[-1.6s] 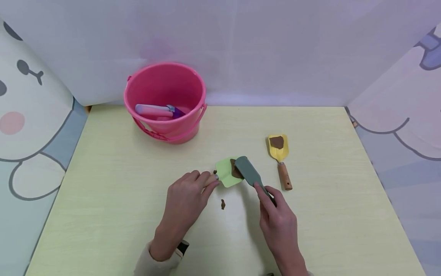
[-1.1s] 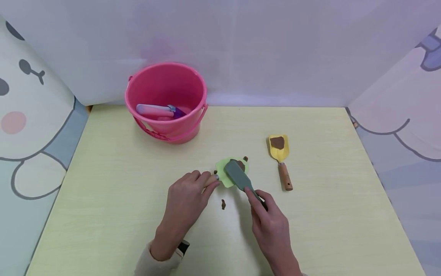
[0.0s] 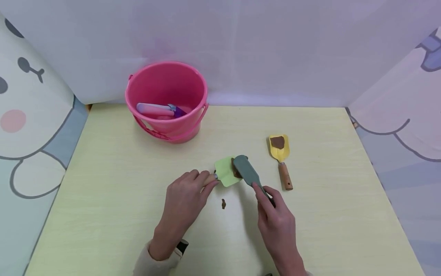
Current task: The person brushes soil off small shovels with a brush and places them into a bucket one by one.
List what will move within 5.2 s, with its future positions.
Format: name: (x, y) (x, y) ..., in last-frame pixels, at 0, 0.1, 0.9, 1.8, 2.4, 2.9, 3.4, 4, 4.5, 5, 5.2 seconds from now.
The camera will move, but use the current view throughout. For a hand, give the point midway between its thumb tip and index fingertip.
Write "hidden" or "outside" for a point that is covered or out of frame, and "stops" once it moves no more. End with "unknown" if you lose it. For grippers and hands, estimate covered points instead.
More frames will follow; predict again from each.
dark green brush: (252, 179) (250, 180) (252, 179) (254, 178) (262, 176) (262, 174) (258, 176) (266, 176) (266, 175) (258, 178) (251, 181)
right hand: (257, 196) (255, 197) (259, 195) (259, 195) (266, 192) (266, 191) (263, 193) (270, 191) (271, 192) (263, 193) (258, 197)

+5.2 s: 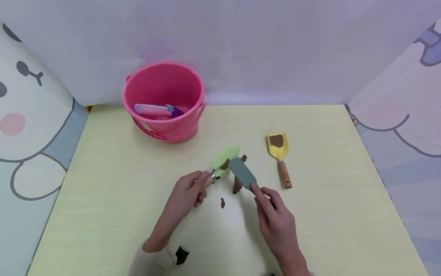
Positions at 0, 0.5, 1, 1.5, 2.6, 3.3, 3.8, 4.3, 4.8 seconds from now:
light green shovel with wooden handle: (219, 166) (218, 165) (219, 168) (220, 170) (221, 171) (222, 170) (217, 168) (195, 155) (168, 125)
dark green brush: (249, 180) (240, 184) (245, 181) (251, 179) (250, 179) (247, 180) (256, 176) stops

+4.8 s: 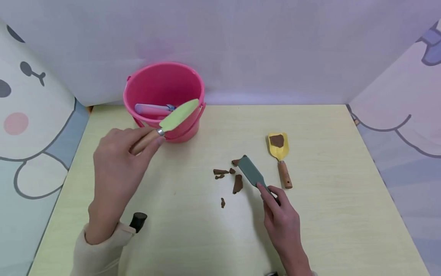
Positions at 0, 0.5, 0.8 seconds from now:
light green shovel with wooden handle: (167, 125) (156, 97) hidden
left hand: (158, 134) (147, 103) unknown

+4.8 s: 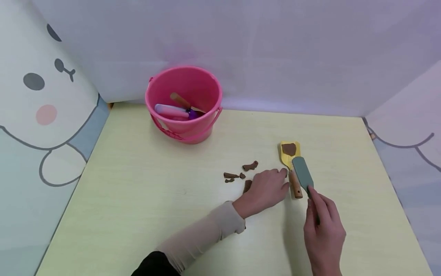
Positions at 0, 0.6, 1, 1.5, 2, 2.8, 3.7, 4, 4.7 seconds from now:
dark green brush: (306, 180) (307, 181) (307, 180) (305, 181) (304, 181) (307, 182) (305, 182) (303, 181) (296, 181)
yellow shovel with wooden handle: (290, 164) (290, 164) (291, 164) (288, 162) (287, 157) (291, 157) (276, 162) (272, 163) (264, 163)
left hand: (288, 184) (300, 194) (303, 195) (293, 181) (288, 171) (286, 169) (267, 173) (263, 175) (253, 177)
right hand: (313, 198) (315, 199) (315, 198) (313, 197) (311, 196) (314, 198) (312, 197) (310, 197) (302, 197)

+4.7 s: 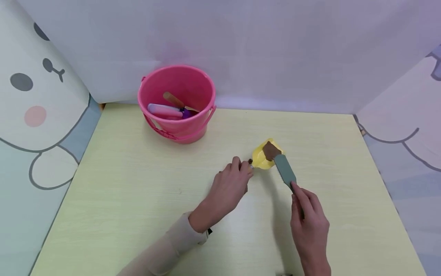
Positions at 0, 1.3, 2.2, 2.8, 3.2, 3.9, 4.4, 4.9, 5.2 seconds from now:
dark green brush: (289, 178) (277, 179) (261, 178) (265, 178) (269, 177) (265, 177) (269, 177) (270, 176) (262, 179)
yellow shovel with wooden handle: (258, 161) (241, 164) (238, 169) (237, 170) (237, 170) (239, 172) (238, 171) stops
left hand: (248, 175) (229, 174) (226, 177) stops
right hand: (296, 193) (283, 195) (267, 193) (272, 193) (275, 192) (272, 193) (276, 193) (277, 193) (269, 195)

